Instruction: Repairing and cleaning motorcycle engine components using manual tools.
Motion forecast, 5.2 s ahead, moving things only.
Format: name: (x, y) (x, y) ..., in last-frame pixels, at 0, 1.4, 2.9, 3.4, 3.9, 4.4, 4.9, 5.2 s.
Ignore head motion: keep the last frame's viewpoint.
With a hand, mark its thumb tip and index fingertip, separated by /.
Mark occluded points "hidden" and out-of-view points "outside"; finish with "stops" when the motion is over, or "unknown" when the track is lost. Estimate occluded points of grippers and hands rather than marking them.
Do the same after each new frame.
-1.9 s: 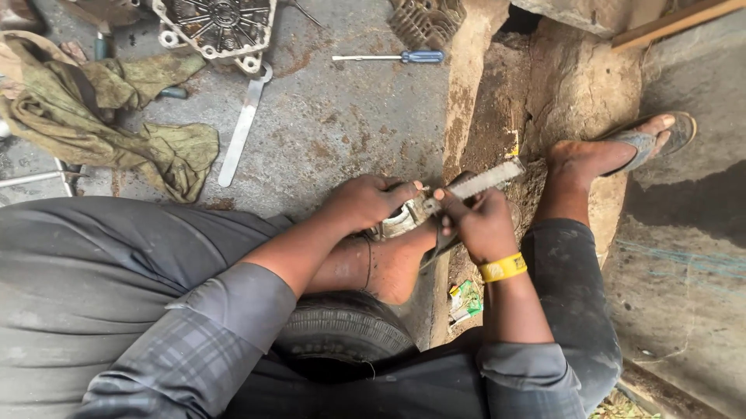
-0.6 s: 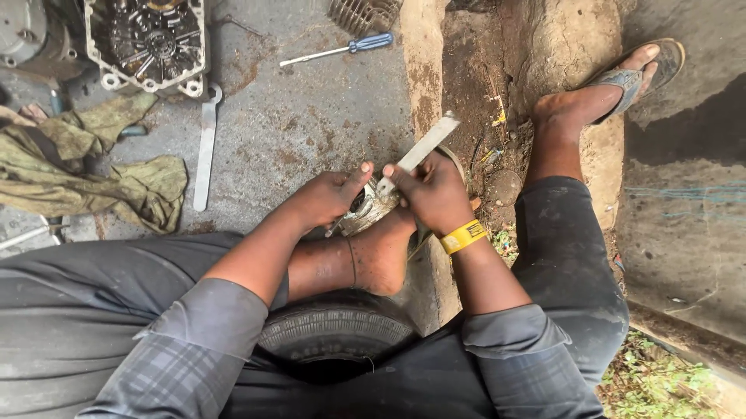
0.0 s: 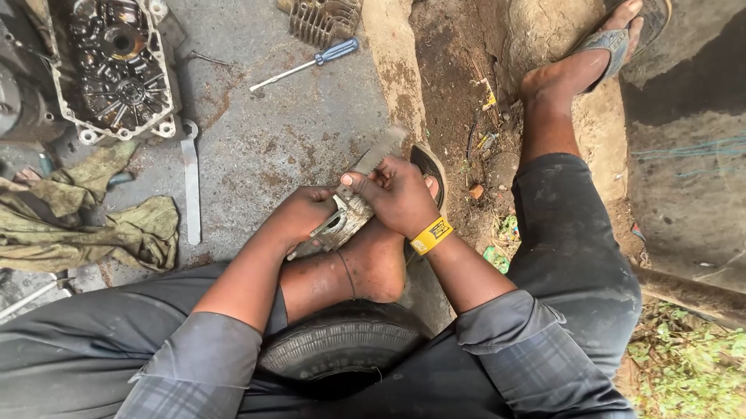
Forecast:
flat metal saw blade: (374, 159) (374, 179) (368, 161) (356, 167) (378, 170) (385, 188) (384, 176) (370, 167)
left hand: (335, 206)/(344, 210) (331, 207)/(339, 208) (336, 174)/(327, 226) (335, 179)/(331, 221) (342, 177)/(333, 224) stops
right hand: (346, 181)/(355, 182) (338, 194)/(347, 193) (343, 189)/(351, 187) (335, 197)/(344, 193) (353, 191)/(375, 203) (360, 197)/(371, 201) (354, 196)/(374, 209) (348, 190)/(357, 191)

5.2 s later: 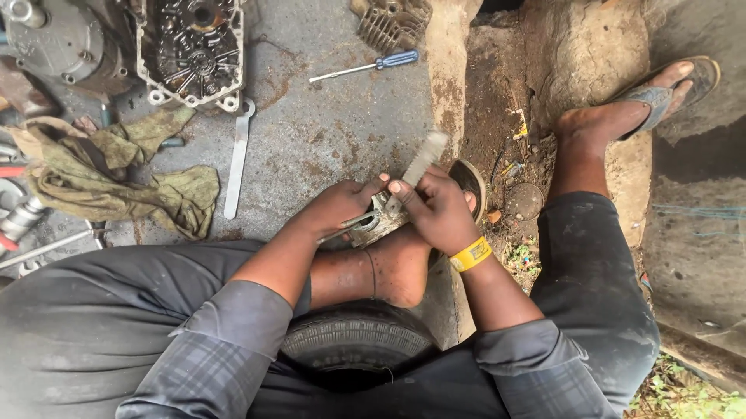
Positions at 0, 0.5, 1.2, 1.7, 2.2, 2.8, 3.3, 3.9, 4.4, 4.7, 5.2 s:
flat metal saw blade: (417, 169) (546, 129) (611, 171) (565, 173) (590, 164) (521, 150) (527, 162) (547, 167) (540, 161) (535, 159) (530, 151)
round crankcase half with two long studs: (378, 219) (370, 166) (331, 120) (353, 137) (360, 133) (422, 162) (425, 202) (434, 211) (447, 225) (452, 230) (441, 223)
left hand: (387, 178)/(373, 218) (379, 207)/(368, 109) (340, 162)/(297, 89) (359, 176)/(299, 97) (375, 180)/(356, 83) (444, 200)/(372, 84) (433, 248)/(427, 150) (435, 259)/(443, 157) (448, 272)/(461, 175) (452, 279)/(464, 180) (434, 266)/(459, 173)
right hand: (394, 188)/(400, 190) (509, 129)/(495, 140) (560, 174)/(549, 175) (523, 185)/(514, 179) (545, 178)/(553, 157) (498, 160)/(488, 137) (502, 175)/(491, 160) (522, 174)/(513, 163) (524, 165)/(510, 161) (519, 160)/(508, 160) (496, 158)/(495, 153)

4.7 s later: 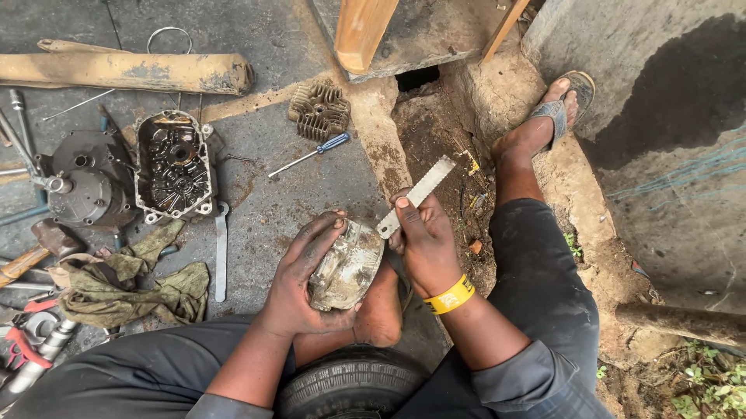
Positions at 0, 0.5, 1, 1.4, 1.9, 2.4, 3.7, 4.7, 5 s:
flat metal saw blade: (416, 197) (409, 192) (400, 176) (403, 187) (395, 188) (403, 184) (406, 203) (392, 214) (390, 217)
round crankcase half with two long studs: (346, 265) (346, 264) (307, 245) (344, 264) (337, 260) (339, 256) (353, 253) (353, 266) (353, 267)
left hand: (362, 308)/(342, 225) (356, 303)/(343, 221) (319, 280)/(298, 201) (355, 307)/(343, 229) (352, 300)/(336, 222) (351, 296)/(336, 222) (363, 291)/(342, 214) (360, 302)/(352, 220) (360, 306)/(350, 221)
right hand: (402, 201)/(398, 203) (383, 204)/(383, 200) (382, 186)/(380, 185) (393, 194)/(383, 199) (376, 203)/(371, 206) (384, 191)/(379, 194) (379, 219)/(380, 210) (371, 230)/(374, 225) (368, 234)/(372, 231)

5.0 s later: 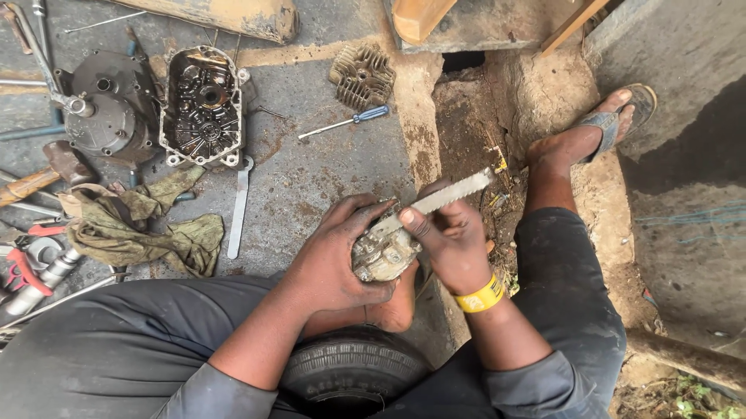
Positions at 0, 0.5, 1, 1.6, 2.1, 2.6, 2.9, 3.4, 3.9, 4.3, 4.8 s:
flat metal saw blade: (431, 203) (419, 206) (414, 206) (435, 214) (425, 222) (443, 209) (443, 212) (436, 217) (453, 218) (435, 233) (457, 213)
round crankcase half with two long studs: (385, 249) (384, 253) (395, 271) (390, 275) (389, 278) (383, 264) (385, 264) (387, 267) (385, 259) (375, 251) (383, 269)
left hand: (386, 291)/(389, 201) (388, 291)/(394, 209) (391, 321)/(408, 251) (383, 323)/(402, 261) (379, 324)/(403, 248) (380, 306)/(401, 229) (382, 305)/(400, 225) (380, 310)/(397, 223) (382, 303)/(391, 213) (385, 291)/(370, 204) (373, 318)/(400, 230)
right hand: (405, 217)/(410, 215) (399, 218)/(402, 207) (393, 227)/(395, 218) (409, 229)/(411, 233) (402, 241)/(407, 246) (419, 217)/(417, 219) (422, 216)/(422, 220) (411, 226)/(415, 229) (421, 224)/(420, 225) (401, 227)/(403, 227) (426, 225)/(423, 232)

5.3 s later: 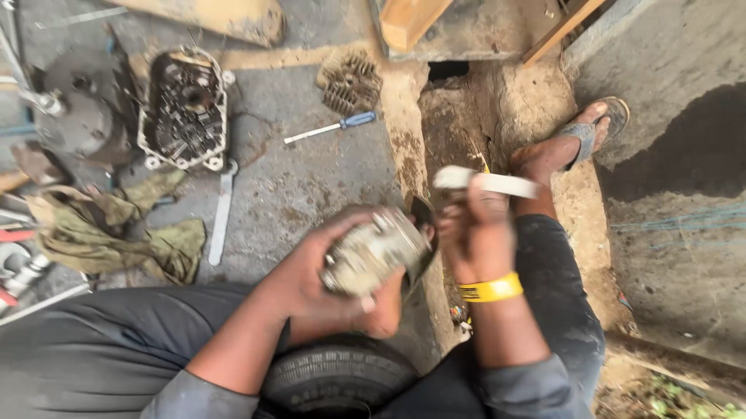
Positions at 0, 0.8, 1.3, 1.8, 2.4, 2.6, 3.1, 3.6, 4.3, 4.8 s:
flat metal saw blade: (485, 183) (559, 203) (561, 198) (517, 176) (554, 213) (611, 230) outside (589, 213) (489, 248) (468, 254)
round crankcase half with two long studs: (373, 251) (321, 178) (297, 190) (294, 176) (257, 198) (241, 216) (267, 226) (333, 241) (398, 235) (400, 243)
left hand: (367, 305)/(383, 218) (348, 207)/(312, 142) (252, 158)/(188, 142) (319, 200)/(266, 160) (191, 214)/(293, 175) (160, 228)/(281, 183) (205, 254)/(297, 187) (288, 230)/(372, 212) (328, 219)/(413, 233) (335, 224)/(408, 246)
right hand: (478, 183)/(472, 182) (531, 197)/(523, 196) (520, 189)/(521, 183) (493, 205)/(510, 226) (536, 228)/(551, 257) (611, 234)/(613, 260) outside (568, 239)/(589, 229) (478, 250)/(487, 241) (462, 253)/(475, 250)

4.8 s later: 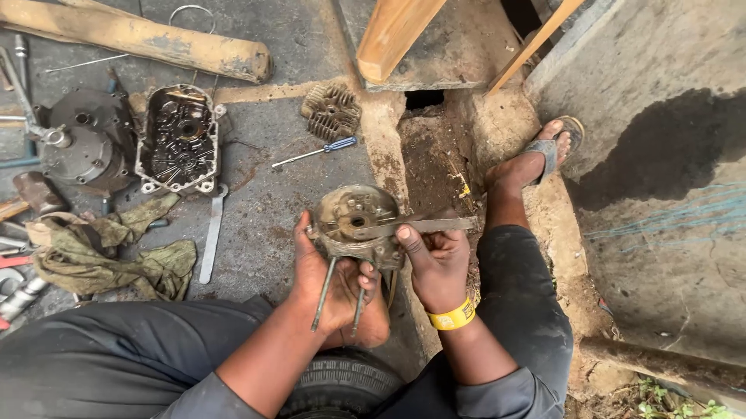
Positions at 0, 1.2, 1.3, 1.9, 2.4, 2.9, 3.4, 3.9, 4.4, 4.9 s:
flat metal saw blade: (415, 228) (433, 256) (426, 259) (423, 262) (431, 263) (450, 250) (426, 261) (417, 264) (421, 264) (415, 255)
round crankcase half with two long studs: (356, 225) (312, 210) (313, 209) (312, 214) (312, 216) (316, 199) (327, 203) (319, 203) stops
left hand: (298, 213)/(365, 229) (255, 211)/(345, 191) (256, 210)/(339, 190) (256, 214)/(340, 196) (256, 216)/(342, 198) (250, 208)/(343, 190) (264, 220)/(330, 191) (259, 215)/(335, 189) (253, 211)/(328, 186) (254, 203)/(333, 185)
right hand: (409, 227)/(422, 224) (415, 238)/(417, 260) (409, 242)/(410, 260) (401, 248)/(402, 258) (414, 246)/(413, 253) (432, 243)/(426, 259) (409, 245)/(408, 266) (400, 252)/(401, 265) (407, 248)/(405, 263) (402, 243)/(392, 258)

